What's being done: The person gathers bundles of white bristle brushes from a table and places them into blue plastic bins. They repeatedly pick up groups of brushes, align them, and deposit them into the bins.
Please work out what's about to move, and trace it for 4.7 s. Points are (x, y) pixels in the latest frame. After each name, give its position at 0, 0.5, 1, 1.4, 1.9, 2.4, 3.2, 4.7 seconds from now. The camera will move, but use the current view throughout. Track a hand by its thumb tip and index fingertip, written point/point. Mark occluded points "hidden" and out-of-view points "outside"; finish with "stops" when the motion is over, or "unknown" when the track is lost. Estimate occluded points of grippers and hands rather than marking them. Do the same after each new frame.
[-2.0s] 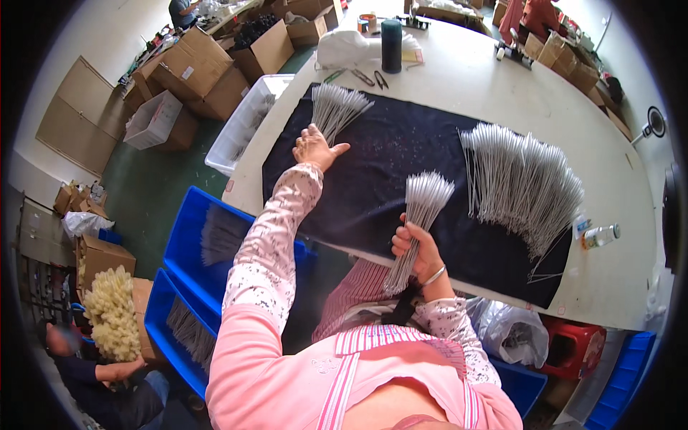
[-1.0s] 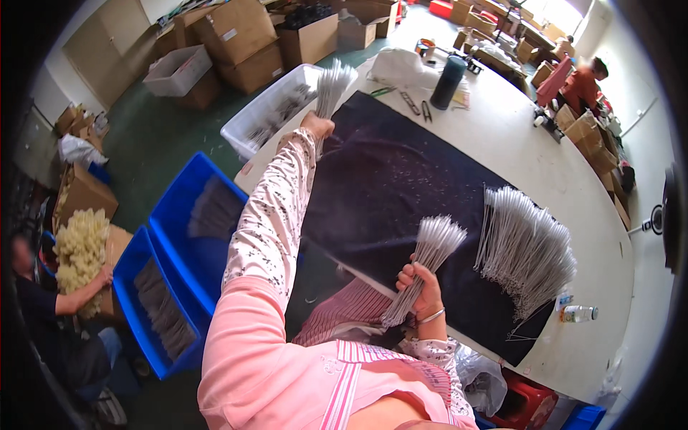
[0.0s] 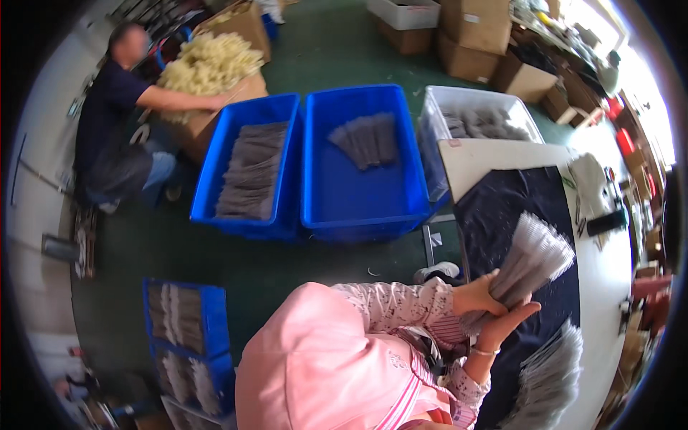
bundle of white bristle brushes: (523, 269) (552, 262) (541, 282) (540, 294) (536, 272) (534, 264) stops
left hand: (504, 315)/(518, 278) (527, 283)/(527, 261) (524, 282)/(532, 268) (528, 281)/(535, 269) (515, 268)/(530, 231) (217, 215)/(205, 196) (154, 231)/(153, 231) (189, 272)/(191, 279)
right hand: (538, 306)/(519, 278) (534, 264)/(530, 262) (515, 283)/(507, 297) (486, 307)/(488, 317) (482, 278)/(479, 280) (334, 243)/(338, 244) (186, 183)/(189, 188) (232, 172)/(235, 180)

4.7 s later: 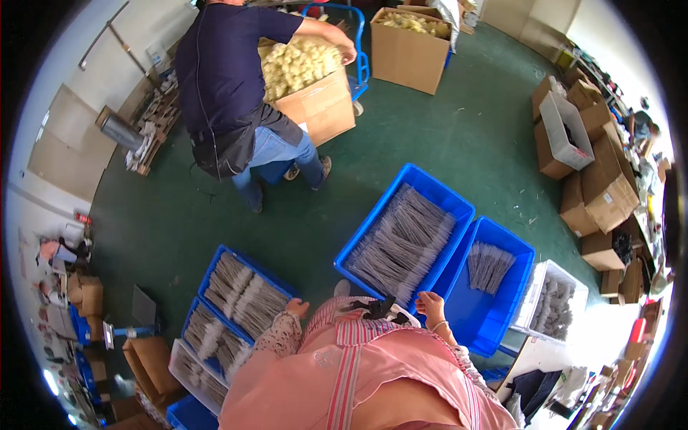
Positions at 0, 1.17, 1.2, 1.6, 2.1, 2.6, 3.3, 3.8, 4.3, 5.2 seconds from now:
bundle of white bristle brushes: (514, 408) (514, 408) (514, 408) (514, 408) (514, 408) (506, 415) (509, 414) (511, 423) outside (530, 427)
left hand: (309, 302)/(303, 303) (314, 287)/(310, 283) (313, 282)/(308, 278) (366, 247)/(363, 244) (475, 337)/(476, 331) (509, 401)/(521, 386) (503, 409)/(500, 404) (502, 415)/(498, 412) (515, 427)/(511, 428) (515, 429)/outside
right hand: (422, 292)/(418, 295) (447, 357)/(444, 356) (438, 362)/(436, 362) (401, 386)/(397, 385) (455, 417)/(454, 414) (491, 396)/(494, 395) (499, 403)/(502, 391) (514, 410)/(517, 397) (522, 420)/(513, 427) (525, 426)/(523, 427)

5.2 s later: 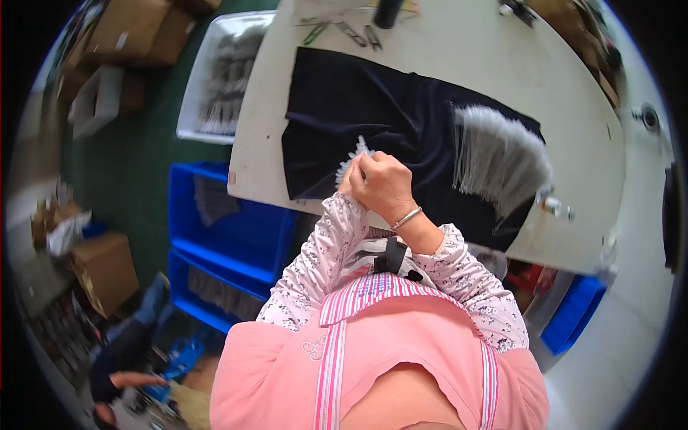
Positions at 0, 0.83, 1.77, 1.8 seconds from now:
bundle of white bristle brushes: (353, 170) (283, 228) (205, 219) (206, 219)
left hand: (383, 161)/(392, 169) (288, 261)/(304, 253) (230, 212)/(222, 227) (231, 211)/(223, 227)
right hand: (359, 166)/(365, 166) (310, 147)/(311, 166) (231, 159)/(235, 152) (231, 160)/(235, 152)

